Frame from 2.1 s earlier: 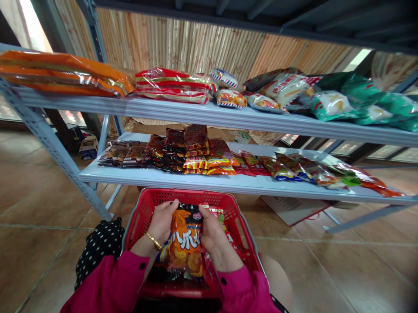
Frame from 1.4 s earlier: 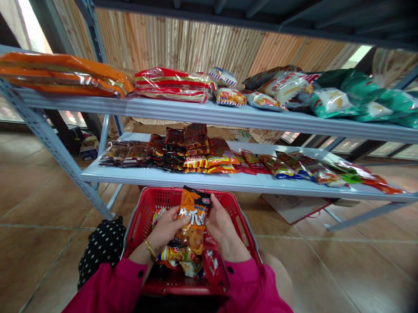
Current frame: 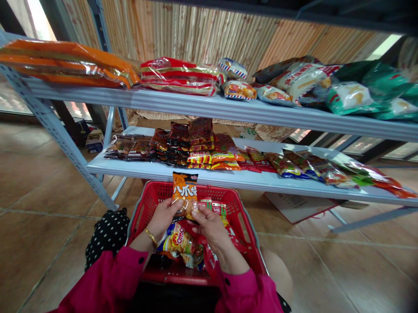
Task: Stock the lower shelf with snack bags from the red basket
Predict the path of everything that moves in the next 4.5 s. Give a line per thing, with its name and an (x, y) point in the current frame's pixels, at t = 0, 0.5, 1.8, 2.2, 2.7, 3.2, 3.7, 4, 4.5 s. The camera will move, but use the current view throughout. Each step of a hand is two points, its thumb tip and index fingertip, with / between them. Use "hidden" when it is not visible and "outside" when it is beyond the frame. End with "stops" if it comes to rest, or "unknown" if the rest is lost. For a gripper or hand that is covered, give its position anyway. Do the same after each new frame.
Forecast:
orange and black snack bag: (185, 196) (190, 193) (193, 194) (196, 197) (196, 199) (194, 201) (196, 205) (202, 210) (205, 206)
left hand: (184, 201)/(185, 203) (188, 209)/(186, 202) (188, 208)/(188, 203) (189, 212)/(189, 206) (189, 212)/(188, 208) (191, 205)/(193, 203) (196, 216)/(196, 206) (198, 220)/(201, 209) (197, 221)/(193, 208)
right hand: (192, 211)/(192, 206) (196, 216)/(196, 204) (200, 219)/(201, 202) (202, 214)/(200, 203) (201, 214)/(200, 205) (199, 215)/(198, 207) (201, 212)/(199, 202) (205, 207)/(204, 202) (209, 202)/(210, 200)

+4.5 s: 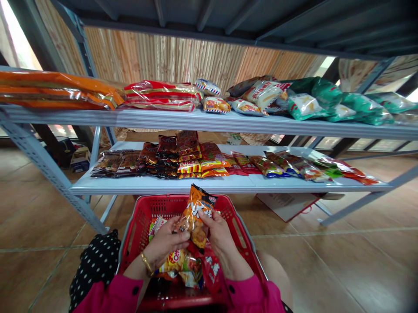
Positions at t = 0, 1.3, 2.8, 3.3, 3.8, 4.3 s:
orange and black snack bag: (197, 216) (191, 212) (187, 210) (173, 208) (175, 216) (178, 214)
left hand: (189, 233)/(186, 220) (175, 214)/(171, 218) (162, 204)/(174, 207) (174, 211)/(171, 208) (175, 222)/(172, 213) (175, 222)/(172, 214)
right hand: (199, 211)/(201, 209) (212, 205)/(212, 205) (208, 209)/(211, 213) (185, 221)/(188, 223) (187, 220)/(188, 217) (187, 220)/(190, 214)

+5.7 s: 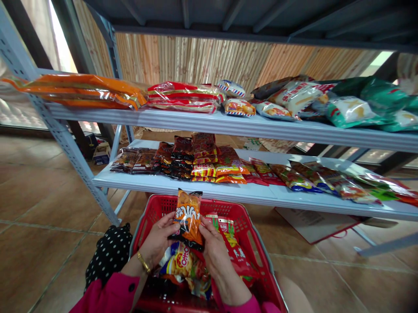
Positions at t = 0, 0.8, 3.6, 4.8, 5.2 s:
orange and black snack bag: (188, 217) (166, 185) hidden hidden hidden
yellow and blue snack bag: (182, 261) (182, 261) (186, 260) (177, 244) (167, 238)
left hand: (182, 224)/(180, 214) (160, 193)/(156, 189) (179, 246)/(178, 238) (177, 241)/(171, 229) (165, 231)/(160, 223)
right hand: (199, 224)/(199, 217) (179, 200)/(182, 199) (213, 246)/(217, 235) (206, 247)/(211, 237) (205, 247)/(211, 238)

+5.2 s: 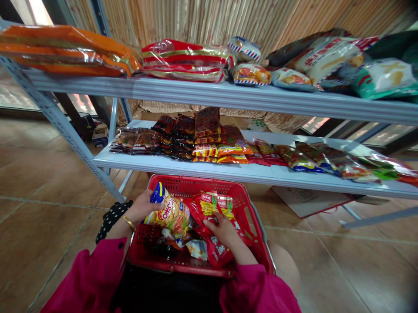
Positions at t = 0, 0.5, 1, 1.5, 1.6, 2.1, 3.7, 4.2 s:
yellow and blue snack bag: (170, 213) (162, 207) (173, 216) (182, 225) (183, 221) (196, 200) (192, 225) (194, 224)
left hand: (167, 207)/(162, 200) (156, 201)/(153, 194) (161, 203)/(161, 193) (173, 209)/(172, 198) (174, 207)/(173, 196) (177, 189)/(176, 189) (183, 187)/(185, 192) (182, 185)/(183, 190)
right hand: (205, 221)/(211, 213) (206, 220)/(212, 214) (220, 199)/(209, 200) (206, 222)/(197, 214) (205, 222)/(196, 215) (208, 206)/(206, 205) (197, 216)/(194, 205) (198, 217)/(194, 207)

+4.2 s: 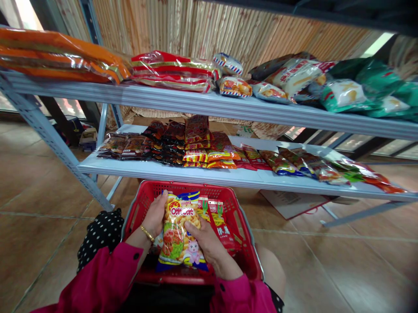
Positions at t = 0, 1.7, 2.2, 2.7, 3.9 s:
yellow and blue snack bag: (182, 230) (194, 209) (189, 211) (182, 209) (185, 211)
left hand: (171, 191)/(172, 196) (173, 191)/(175, 187) (182, 214)/(187, 205) (179, 206)/(181, 205) (175, 229)/(178, 214)
right hand: (186, 223)/(183, 213) (206, 187)/(207, 184) (207, 188)/(204, 192) unknown

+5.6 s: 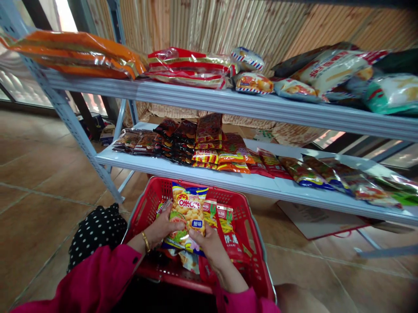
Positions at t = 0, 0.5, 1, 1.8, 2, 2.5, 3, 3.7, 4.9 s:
yellow and blue snack bag: (187, 217) (195, 223) (211, 221) (231, 220) (232, 219) (250, 228) (263, 236) (276, 243) (307, 242)
left hand: (185, 226)/(186, 205) (194, 237)/(193, 212) (212, 231)/(210, 212) (233, 231)/(223, 212) (233, 231)/(224, 211) (250, 242)/(237, 218) (267, 253)/(250, 225) (285, 257)/(262, 229) (324, 260)/(297, 236)
right hand: (190, 230)/(189, 219) (200, 240)/(197, 228) (218, 234)/(212, 225) (241, 234)/(231, 223) (242, 235)/(233, 225) (261, 247)/(251, 234) (279, 259)/(265, 241) (298, 261)/(275, 246) (328, 262)/(305, 250)

